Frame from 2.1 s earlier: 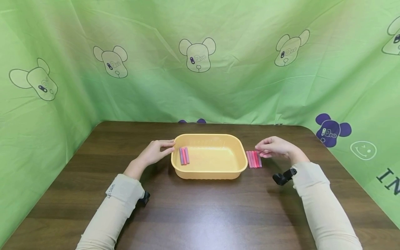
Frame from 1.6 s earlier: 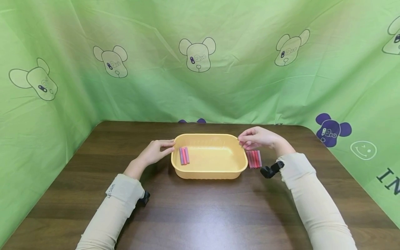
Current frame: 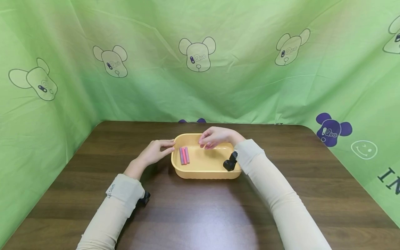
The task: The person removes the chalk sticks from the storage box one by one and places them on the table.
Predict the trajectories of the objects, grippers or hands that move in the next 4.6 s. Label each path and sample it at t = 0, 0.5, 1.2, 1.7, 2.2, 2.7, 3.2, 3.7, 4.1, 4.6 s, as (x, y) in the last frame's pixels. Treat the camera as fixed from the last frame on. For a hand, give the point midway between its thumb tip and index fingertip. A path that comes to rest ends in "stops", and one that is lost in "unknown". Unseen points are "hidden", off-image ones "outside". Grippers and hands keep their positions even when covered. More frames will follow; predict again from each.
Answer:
light pink chalk stick: (188, 155) (188, 155) (188, 155) (188, 155) (187, 156) (188, 155) (188, 154) (192, 149) (197, 145) (203, 144)
right hand: (211, 144) (206, 146) (201, 153) (200, 154) (198, 155) (198, 156) (200, 154) (203, 149) (208, 146) (213, 145)

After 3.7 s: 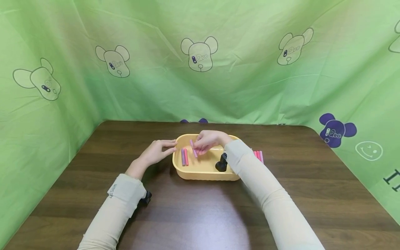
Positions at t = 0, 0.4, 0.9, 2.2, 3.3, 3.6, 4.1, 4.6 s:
light pink chalk stick: (194, 149) (199, 145) (204, 144) (219, 144) (236, 146) (242, 147) (250, 149) (257, 153)
right hand: (205, 149) (210, 146) (215, 145) (230, 145) (247, 148) (252, 149) (263, 151) (269, 154)

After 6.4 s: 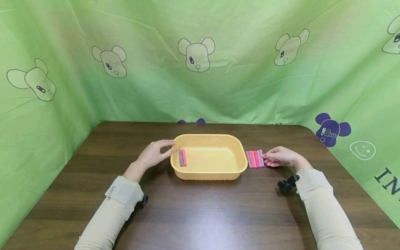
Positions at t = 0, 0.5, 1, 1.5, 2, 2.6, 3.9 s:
right hand: (274, 158) (270, 153) (252, 142) (236, 139) (223, 141) (211, 144) (197, 156)

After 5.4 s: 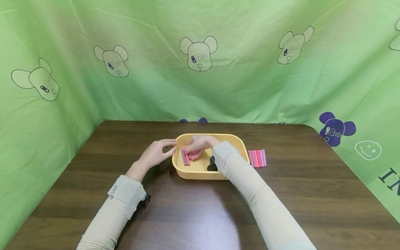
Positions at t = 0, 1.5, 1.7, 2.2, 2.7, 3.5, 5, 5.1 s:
bright pink chalk stick: (187, 156) (199, 146) (201, 144) (206, 143) (211, 143) (220, 144) (239, 146) (241, 146)
right hand: (198, 155) (210, 144) (212, 143) (218, 143) (223, 142) (231, 143) (250, 145) (252, 145)

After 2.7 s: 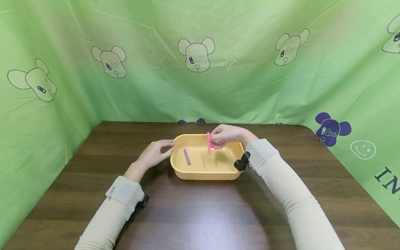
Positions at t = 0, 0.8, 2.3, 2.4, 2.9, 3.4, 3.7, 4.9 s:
bright pink chalk stick: (209, 143) (218, 144) (237, 146) (238, 146) (249, 147) (258, 149) (264, 152) (266, 157)
right hand: (221, 143) (229, 143) (248, 145) (250, 145) (261, 145) (270, 148) (276, 151) (278, 156)

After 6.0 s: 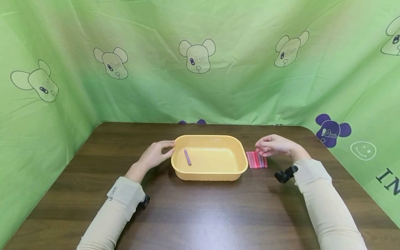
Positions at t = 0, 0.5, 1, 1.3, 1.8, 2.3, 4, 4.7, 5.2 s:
purple chalk stick: (188, 158) (188, 158) (188, 158) (188, 158) (188, 158) (188, 158) (188, 157) (190, 152) (196, 147)
right hand: (267, 147) (246, 139) (226, 139) (220, 140) (210, 143) (202, 150) (199, 158) (201, 152) (207, 148)

